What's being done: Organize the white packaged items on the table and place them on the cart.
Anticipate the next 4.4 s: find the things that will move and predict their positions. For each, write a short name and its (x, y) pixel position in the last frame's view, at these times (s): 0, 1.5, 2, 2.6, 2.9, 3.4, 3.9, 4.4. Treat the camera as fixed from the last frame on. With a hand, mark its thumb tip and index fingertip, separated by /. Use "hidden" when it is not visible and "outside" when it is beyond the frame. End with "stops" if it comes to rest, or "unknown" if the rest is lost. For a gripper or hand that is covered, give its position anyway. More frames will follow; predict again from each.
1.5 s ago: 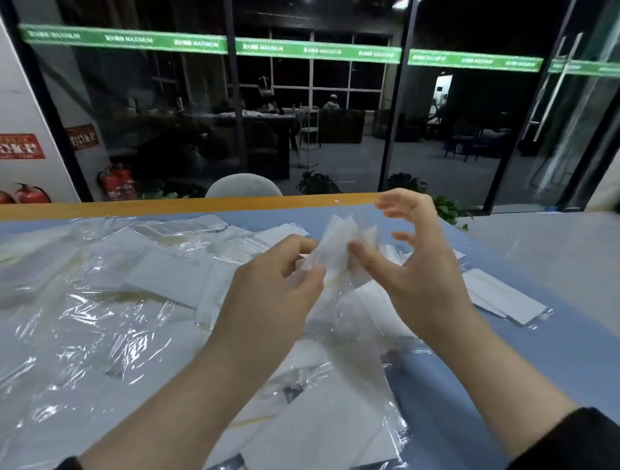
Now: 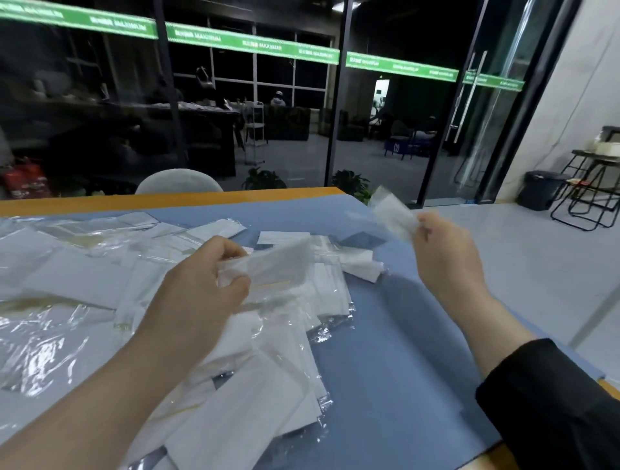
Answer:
stack of white plastic-wrapped packets: (271, 271) (236, 250) (237, 249) (211, 231) (226, 240) (232, 243) (231, 243) (184, 223)
white plastic-wrapped packet: hidden (349, 239) (347, 244) (324, 179) (234, 244) hidden hidden hidden
left hand: (243, 274)/(246, 265) (246, 266)/(251, 259) (246, 266)/(250, 262) (229, 239)/(232, 226) (233, 223)/(244, 234) (237, 255)/(240, 253) (237, 254)/(239, 257) (199, 231)/(204, 228)
right hand: (427, 230)/(416, 235) (361, 235)/(352, 220) (348, 252)/(339, 234) (330, 172)/(328, 179) (239, 243)/(268, 259) (302, 273)/(318, 247) (266, 290)/(275, 244) (299, 236)/(296, 237)

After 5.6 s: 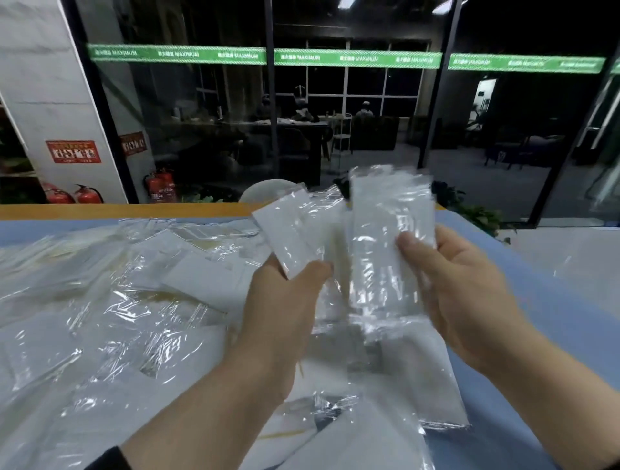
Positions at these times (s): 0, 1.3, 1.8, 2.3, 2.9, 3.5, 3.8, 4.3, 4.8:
stack of white plastic-wrapped packets: (308, 247) outside outside outside outside outside outside outside hidden
left hand: (331, 260)/(331, 255) outside (586, 329)/(582, 380) (551, 332)/(579, 404) (498, 330)/(517, 376) (581, 355)/(583, 391) (576, 345)/(609, 374) outside outside
right hand: (405, 238)/(387, 229) outside/(616, 371) outside outside outside outside outside outside unknown

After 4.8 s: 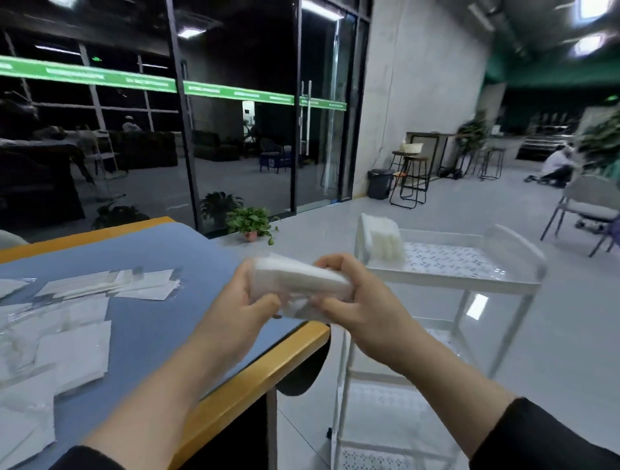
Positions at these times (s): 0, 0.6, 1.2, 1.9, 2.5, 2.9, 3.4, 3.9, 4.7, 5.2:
stack of white plastic-wrapped packets: (298, 286) (435, 244) (420, 238) (416, 236) (420, 239) (423, 243) (414, 244) hidden hidden hidden
left hand: (279, 297)/(283, 267) (420, 232)/(405, 209) (407, 248)/(396, 221) (424, 254)/(398, 233) (430, 256)/(412, 232) (425, 263)/(413, 232) (382, 209)/(379, 205) (133, 258)/(131, 236) outside outside
right hand: (316, 298)/(313, 272) (437, 254)/(445, 252) (428, 233)/(438, 227) (422, 224)/(419, 244) (431, 230)/(419, 238) (430, 232)/(424, 243) (439, 208)/(429, 211) (199, 233)/(192, 233) outside outside

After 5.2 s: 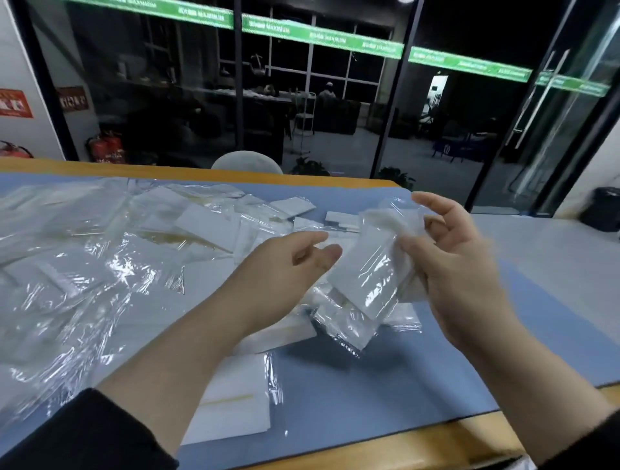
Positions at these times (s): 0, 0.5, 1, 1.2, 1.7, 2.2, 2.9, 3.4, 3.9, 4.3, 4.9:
stack of white plastic-wrapped packets: (373, 264) (317, 242) (302, 218) (284, 212) (283, 212) (288, 224) (311, 231) (324, 202) (313, 193) (324, 205) (336, 241)
left hand: (337, 244)/(334, 233) (311, 245)/(299, 253) (295, 225)/(293, 228) (280, 216)/(282, 210) (278, 201)/(285, 203) (263, 177)/(233, 146) (291, 239)/(297, 232) (310, 207)/(312, 198) (303, 198)/(295, 183) (312, 212)/(313, 199) (332, 239)/(328, 216)
right hand: (399, 231)/(411, 198) (390, 273)/(410, 271) (373, 280)/(383, 243) (395, 238)/(407, 205) (301, 204)/(281, 212) (308, 231)/(294, 226) (332, 225)/(330, 201) (367, 236)/(367, 207) (391, 206)/(386, 213) (369, 225)/(369, 232) (342, 244)/(337, 214)

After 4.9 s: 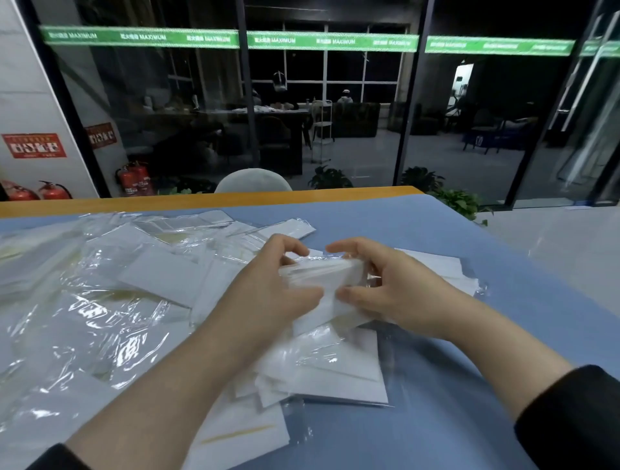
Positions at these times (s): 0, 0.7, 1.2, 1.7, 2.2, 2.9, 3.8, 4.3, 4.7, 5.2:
stack of white plastic-wrapped packets: (325, 289) (339, 285) (340, 285) (342, 286) (340, 285) (327, 274) (270, 206) (214, 250) (189, 234) (184, 238)
white plastic-wrapped packet: (463, 285) (463, 285) (436, 279) (441, 282) (453, 284) (335, 291) hidden hidden hidden hidden
left hand: (318, 286)/(310, 257) (320, 289)/(318, 272) (322, 290)/(320, 273) (324, 289)/(321, 273) (315, 291)/(321, 274) (300, 270)/(308, 252) (246, 228)/(240, 220) (198, 265)/(183, 248) (179, 256)/(156, 225) (182, 255)/(153, 222)
right hand: (334, 291)/(325, 251) (429, 282)/(426, 250) (432, 265)/(446, 251) (439, 281)/(453, 279) (440, 290)/(466, 288) (350, 280)/(362, 233) (323, 205)/(346, 146) (305, 363)/(255, 312) (285, 286)/(295, 303) (320, 240)/(306, 224)

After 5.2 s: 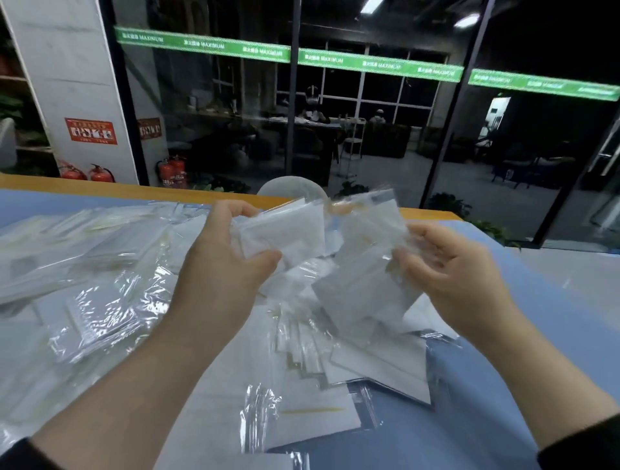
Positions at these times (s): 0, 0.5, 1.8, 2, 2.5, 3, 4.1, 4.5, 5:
stack of white plastic-wrapped packets: (283, 233) (277, 245) (330, 282) (331, 286) (324, 298) (319, 295) (348, 270) (474, 320) hidden
left hand: (278, 247)/(262, 215) (281, 254)/(266, 221) (294, 251)/(306, 246) (332, 253)/(316, 249) (314, 249)/(306, 286) (290, 252)/(304, 261) (336, 287)/(323, 225) (452, 332)/(442, 281) unknown
right hand: (395, 250)/(388, 234) (384, 251)/(382, 230) (342, 301)/(357, 239) (329, 309)/(354, 224) (321, 329)/(316, 252) (325, 318)/(322, 259) (363, 289)/(354, 248) (492, 351)/(521, 277) unknown

